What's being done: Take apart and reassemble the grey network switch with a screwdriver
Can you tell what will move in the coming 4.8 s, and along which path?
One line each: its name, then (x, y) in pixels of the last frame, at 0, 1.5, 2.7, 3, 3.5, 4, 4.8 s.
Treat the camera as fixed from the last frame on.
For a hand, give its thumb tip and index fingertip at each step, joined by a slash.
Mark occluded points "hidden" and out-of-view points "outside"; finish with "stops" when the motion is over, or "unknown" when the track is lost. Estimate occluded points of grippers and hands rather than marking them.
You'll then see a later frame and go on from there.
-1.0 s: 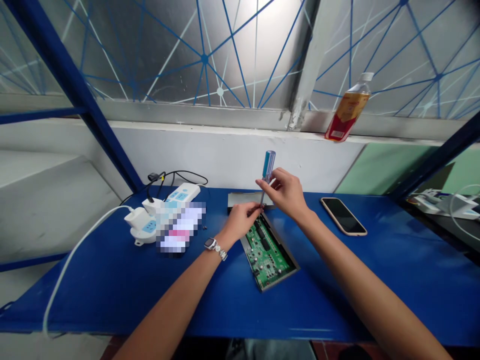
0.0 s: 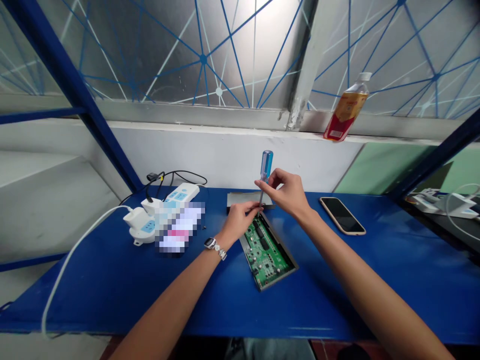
right hand: (257, 182)/(271, 189) (258, 199)/(263, 199) (257, 199)/(264, 197) (259, 199)/(262, 198) (257, 199)/(259, 193) (259, 197)/(258, 196) (259, 194)/(259, 195)

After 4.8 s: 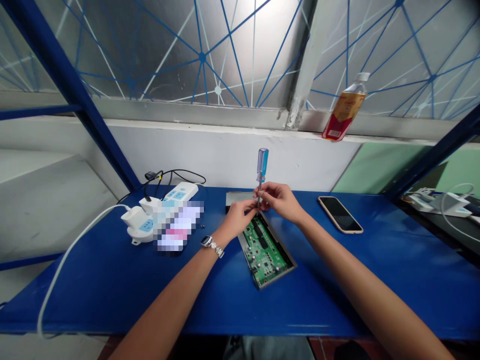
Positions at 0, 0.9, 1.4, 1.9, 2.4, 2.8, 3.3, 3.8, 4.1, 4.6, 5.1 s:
blue-handled screwdriver: (260, 180) (264, 180) (286, 177) (294, 194) (291, 195) (295, 193) (296, 197) (298, 199) (296, 201) (297, 200) (293, 193)
tiny screw: hidden hidden hidden hidden (255, 210) (256, 214) (242, 219) hidden hidden hidden hidden
left hand: (259, 209)/(263, 210) (259, 210)/(261, 211) (255, 212)/(256, 210) (252, 209)/(253, 211) (254, 213)/(254, 214) (255, 215)/(256, 217) (240, 221)/(242, 224) (202, 232)/(207, 228) (190, 225)/(199, 230) (202, 229)/(207, 233) (224, 224)/(227, 220)
right hand: (257, 193)/(257, 194) (259, 192)/(256, 191) (276, 184)/(275, 188) (290, 188)/(289, 195) (286, 190)/(287, 196) (288, 190)/(288, 196) (290, 191)/(290, 201) (287, 196)/(289, 206) (285, 197)/(285, 208) (284, 197)/(284, 207) (281, 193)/(279, 201)

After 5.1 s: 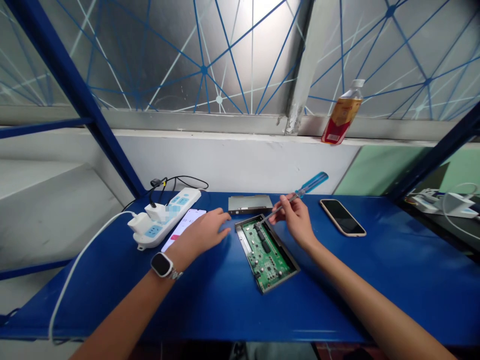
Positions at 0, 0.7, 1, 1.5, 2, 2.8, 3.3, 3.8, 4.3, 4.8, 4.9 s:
blue-handled screwdriver: (294, 197) (259, 188) stops
left hand: (227, 228)/(230, 224) (248, 217)/(251, 221) (247, 218)/(249, 223) (246, 219)/(247, 225) (257, 214)/(261, 215) (258, 215)/(260, 216) (259, 213)/(263, 210) stops
right hand: (282, 197)/(281, 205) (252, 191)/(256, 202) (253, 193)/(255, 203) (251, 191)/(255, 202) (249, 194)/(257, 194) (250, 186)/(263, 192) (256, 188)/(251, 192) (250, 187)/(264, 192) (256, 189)/(256, 193) (253, 192)/(256, 182) (252, 193)/(257, 186)

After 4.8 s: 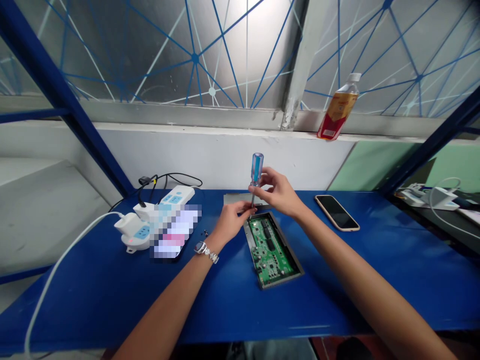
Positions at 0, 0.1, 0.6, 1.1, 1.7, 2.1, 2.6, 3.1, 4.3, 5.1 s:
blue-handled screwdriver: (254, 186) (254, 187) (255, 186) (254, 186) (253, 187) (252, 186) (254, 184) (254, 184) (290, 188) (293, 192)
right hand: (249, 189)/(253, 180) (249, 191)/(254, 183) (249, 197)/(257, 198) (249, 198)/(250, 191) (249, 199)/(248, 199) (246, 200)/(254, 196) (249, 193)/(250, 198) (248, 198)/(254, 199) (286, 186)/(283, 192) (284, 190)/(282, 197)

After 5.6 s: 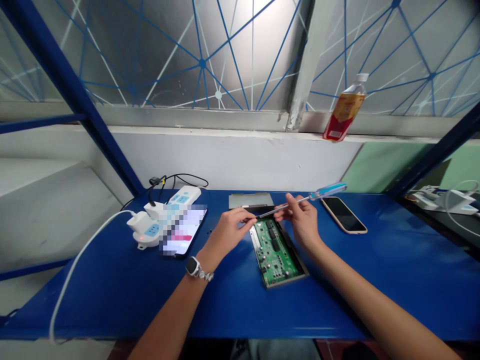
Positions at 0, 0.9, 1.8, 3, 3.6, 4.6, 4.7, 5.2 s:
blue-handled screwdriver: (305, 200) (332, 224) (333, 223) (295, 237) stops
green circuit board: (274, 252) (274, 252) (274, 252) (274, 252) (265, 245) (249, 238) stops
left hand: (255, 219)/(257, 222) (213, 236)/(216, 233) (209, 236)/(215, 237) (249, 213)/(253, 216) (247, 214)/(252, 216) (219, 194)/(220, 213) stops
right hand: (287, 194)/(289, 207) (311, 212)/(315, 228) (310, 214)/(311, 229) (289, 228)/(296, 236) (264, 238)/(269, 235) (271, 243)/(274, 249) (269, 242)/(271, 245) (271, 246)/(275, 248)

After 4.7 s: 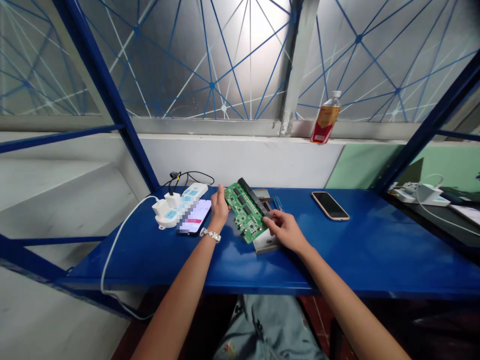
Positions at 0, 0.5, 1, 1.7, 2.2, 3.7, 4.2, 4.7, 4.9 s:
left hand: (221, 184)/(226, 200) (223, 184)/(225, 201) (225, 185)/(227, 202) (218, 182)/(228, 199) (218, 183)/(227, 199) (221, 182)/(225, 198) (226, 185)/(231, 180) unknown
right hand: (263, 220)/(265, 225) (264, 222)/(268, 226) (264, 225)/(267, 225) (264, 227)/(266, 218) (267, 229)/(262, 221) (262, 224)/(263, 223) (266, 218)/(265, 231) (265, 221)/(262, 228) (263, 222)/(261, 226)

